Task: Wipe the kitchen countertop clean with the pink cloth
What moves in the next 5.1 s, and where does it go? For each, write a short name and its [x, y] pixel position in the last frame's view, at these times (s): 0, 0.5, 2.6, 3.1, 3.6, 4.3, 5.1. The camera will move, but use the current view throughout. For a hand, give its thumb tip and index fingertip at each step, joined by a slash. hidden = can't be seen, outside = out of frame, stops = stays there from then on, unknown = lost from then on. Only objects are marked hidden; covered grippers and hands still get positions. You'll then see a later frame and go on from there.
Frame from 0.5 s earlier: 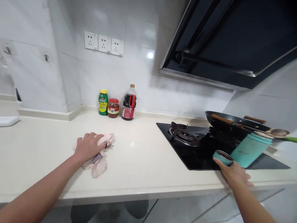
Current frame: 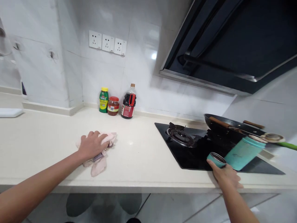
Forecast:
pink cloth: [100, 154] [145, 173] stops
teal thermos lid cup with steel interior: [216, 161] [209, 166] hidden [211, 185] [222, 164] [221, 160] [221, 161]
left hand: [107, 141]/[107, 136] [151, 175]/[151, 168] [148, 173]/[150, 164] stops
right hand: [208, 158]/[220, 166] [203, 169]/[210, 165] unknown

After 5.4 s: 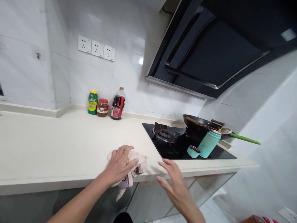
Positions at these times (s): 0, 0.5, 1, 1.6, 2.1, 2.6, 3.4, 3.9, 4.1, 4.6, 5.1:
pink cloth: [132, 165] [124, 171] [182, 159] [139, 173] [199, 170] [180, 164] [153, 155] [141, 131] [136, 125] [122, 125] [100, 133]
left hand: [135, 159]/[133, 150] [104, 138]/[103, 139] [104, 149]/[105, 151] [103, 150]/[104, 151] [104, 150]/[105, 151] [106, 151]/[108, 152] [102, 150]/[105, 146] [102, 150]/[104, 144] [102, 151]/[105, 144] [104, 151]/[104, 145] [92, 132]/[92, 137]
right hand: [158, 177]/[157, 166] [120, 187]/[117, 172] [180, 155]/[181, 152] [143, 176]/[140, 175] [196, 164]/[196, 164] unknown

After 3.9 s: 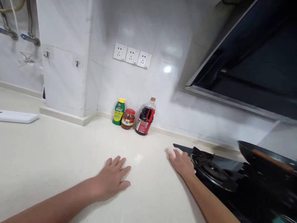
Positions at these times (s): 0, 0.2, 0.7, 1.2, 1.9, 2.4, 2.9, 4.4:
pink cloth: [175, 154] [167, 144] [150, 141] [125, 151] [153, 156] [154, 213] [171, 152] [173, 158]
left hand: [128, 183]/[130, 169] [129, 184]/[131, 170] [131, 185]/[130, 172] [119, 153]/[118, 158] [121, 157]/[120, 160] [122, 166]/[121, 167] [121, 168]/[120, 167] [123, 169]/[122, 164]
right hand: [171, 154]/[175, 151] [164, 142]/[169, 141] [146, 139]/[148, 137] [126, 156]/[123, 149] [153, 164]/[152, 158] outside/[161, 222] [169, 152]/[172, 150] [171, 156]/[173, 153]

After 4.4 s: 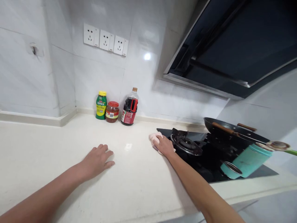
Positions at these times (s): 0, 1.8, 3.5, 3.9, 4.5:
pink cloth: [157, 141] [98, 219] [130, 133] [107, 131] [70, 130]
left hand: [113, 161]/[111, 157] [47, 190]/[54, 175] unknown
right hand: [155, 140]/[156, 137] outside/[97, 217] [128, 130]/[132, 128] [102, 133]/[106, 128] [63, 132]/[68, 127]

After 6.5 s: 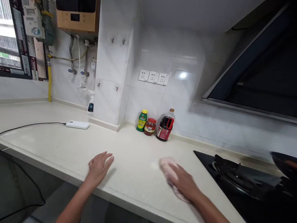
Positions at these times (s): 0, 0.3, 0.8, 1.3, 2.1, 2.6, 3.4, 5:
pink cloth: [171, 173] [197, 176] [118, 185] [208, 198] [136, 195] [168, 184] [172, 179] [160, 163]
left hand: [111, 158]/[113, 156] [112, 159]/[114, 157] [112, 158]/[113, 157] [114, 159]/[114, 159] [114, 161]/[115, 160] [115, 162]/[115, 160] [115, 163]/[115, 160] [142, 161]/[147, 150]
right hand: [171, 176]/[169, 167] [192, 175]/[191, 171] [111, 208]/[113, 183] [206, 203]/[209, 192] [141, 189]/[141, 175] [191, 182]/[186, 176] [181, 167]/[175, 166] [178, 143]/[171, 141]

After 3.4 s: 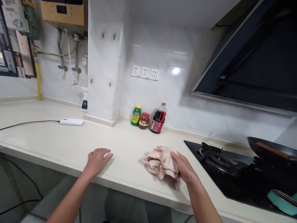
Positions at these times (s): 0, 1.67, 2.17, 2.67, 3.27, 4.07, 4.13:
pink cloth: [162, 164] [150, 148] [153, 175] [172, 162] [151, 178] stops
left hand: [110, 155]/[110, 153] [135, 150]/[140, 140] [127, 172]/[140, 164] unknown
right hand: [170, 153]/[165, 153] [165, 130]/[160, 130] [165, 170]/[168, 176] [184, 156]/[177, 150] [177, 173]/[174, 171] [82, 215]/[73, 208] outside

